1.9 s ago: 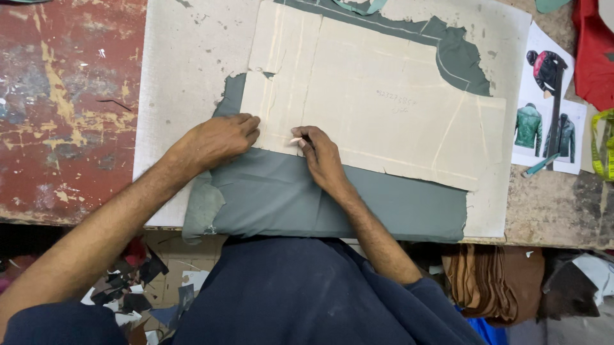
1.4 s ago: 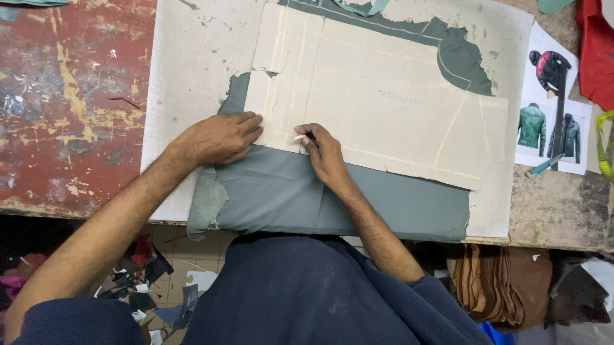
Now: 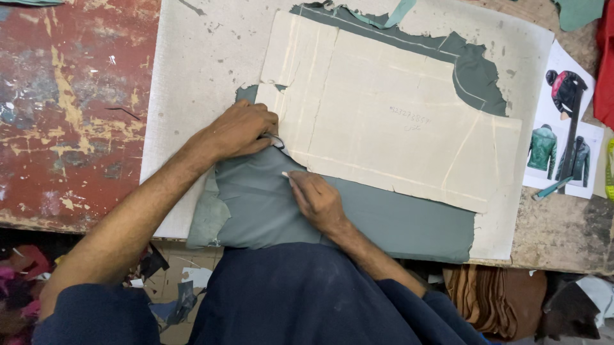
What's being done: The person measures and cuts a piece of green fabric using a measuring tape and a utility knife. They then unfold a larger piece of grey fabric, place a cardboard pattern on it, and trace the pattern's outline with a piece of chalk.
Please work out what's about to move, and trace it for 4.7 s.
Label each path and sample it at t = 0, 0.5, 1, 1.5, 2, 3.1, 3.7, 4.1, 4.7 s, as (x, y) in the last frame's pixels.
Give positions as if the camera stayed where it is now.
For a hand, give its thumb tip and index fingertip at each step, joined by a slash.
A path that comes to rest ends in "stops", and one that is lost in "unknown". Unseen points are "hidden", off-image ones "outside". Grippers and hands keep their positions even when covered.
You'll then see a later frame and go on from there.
cardboard pattern: (386, 115) (385, 113) (384, 111) (386, 111) (385, 109) (389, 109) (390, 109) (401, 116) (405, 125)
piece of chalk: (285, 174) (276, 147) (273, 147) (275, 147) (274, 149) (280, 149) (278, 184) (344, 197) (382, 208)
left hand: (273, 145)/(272, 139) (271, 134)/(276, 129) (273, 137)/(276, 132) (274, 139)/(277, 132) (275, 137)/(276, 129) (276, 137)/(277, 128) (278, 136)/(279, 128) (271, 146)/(278, 141) (261, 155)/(272, 141)
right hand: (293, 181)/(293, 173) (281, 160)/(277, 151) (282, 159)/(276, 152) (282, 160)/(276, 153) (284, 162)/(278, 156) (289, 161)/(284, 154) (294, 191)/(287, 185) (348, 203)/(353, 193) (389, 214)/(395, 203)

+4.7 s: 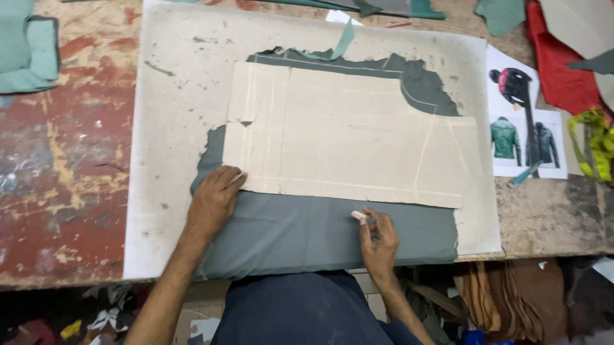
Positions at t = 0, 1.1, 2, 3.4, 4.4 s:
cardboard pattern: (347, 134) (392, 163) (355, 60) (400, 42) (400, 42)
piece of chalk: (358, 216) (499, 225) stops
steel ruler: (531, 132) (531, 132) (531, 132) (563, 112) (428, 166)
left hand: (234, 189)/(242, 174) (226, 196)/(234, 179) (179, 174)/(166, 161) (385, 231)/(388, 218) (429, 148)/(435, 126)
right hand: (366, 220)/(368, 208) (457, 218)/(434, 218) (452, 79)/(442, 70) (557, 146)/(560, 140) (424, 215)/(432, 199)

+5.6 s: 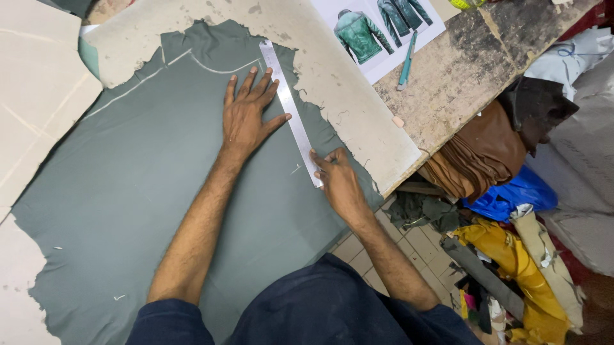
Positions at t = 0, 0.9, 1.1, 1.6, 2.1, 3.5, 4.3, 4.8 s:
steel ruler: (293, 114) (298, 114) (298, 112) (294, 109) (292, 118) (282, 109) (291, 120) (297, 129)
teal utility knife: (408, 59) (408, 59) (408, 59) (412, 44) (290, 102) (295, 134) (319, 184) (331, 173)
left hand: (289, 120)/(276, 83) (299, 133)/(280, 82) (301, 133)/(280, 80) (300, 131)/(277, 79) (268, 49)/(275, 46) (259, 45)/(268, 47) (269, 63)/(268, 52) (178, 278)/(125, 280)
right hand: (321, 174)/(310, 154) (377, 139)/(377, 119) (402, 81)/(420, 63) (410, 48)/(418, 43) (287, 106)/(287, 87) (294, 139)/(288, 118) (323, 192)/(321, 172) (318, 186)/(331, 173)

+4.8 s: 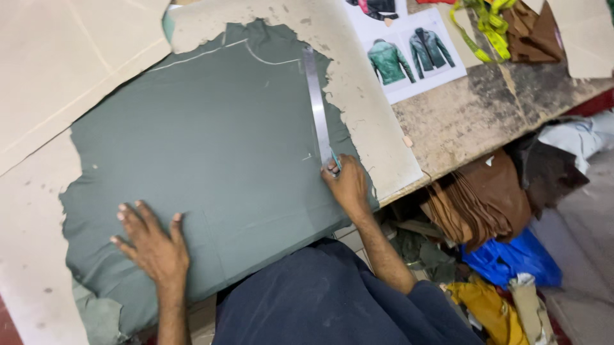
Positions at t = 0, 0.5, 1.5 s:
cardboard pattern: (62, 58) (62, 58) outside
steel ruler: (318, 110) (327, 109) (213, 185)
teal utility knife: (337, 162) (354, 148) (240, 222)
left hand: (182, 212)/(139, 201) (240, 247)/(211, 241) (84, 105)/(81, 92)
right hand: (323, 171)/(337, 163) (345, 154)/(350, 140) (243, 229)/(243, 224)

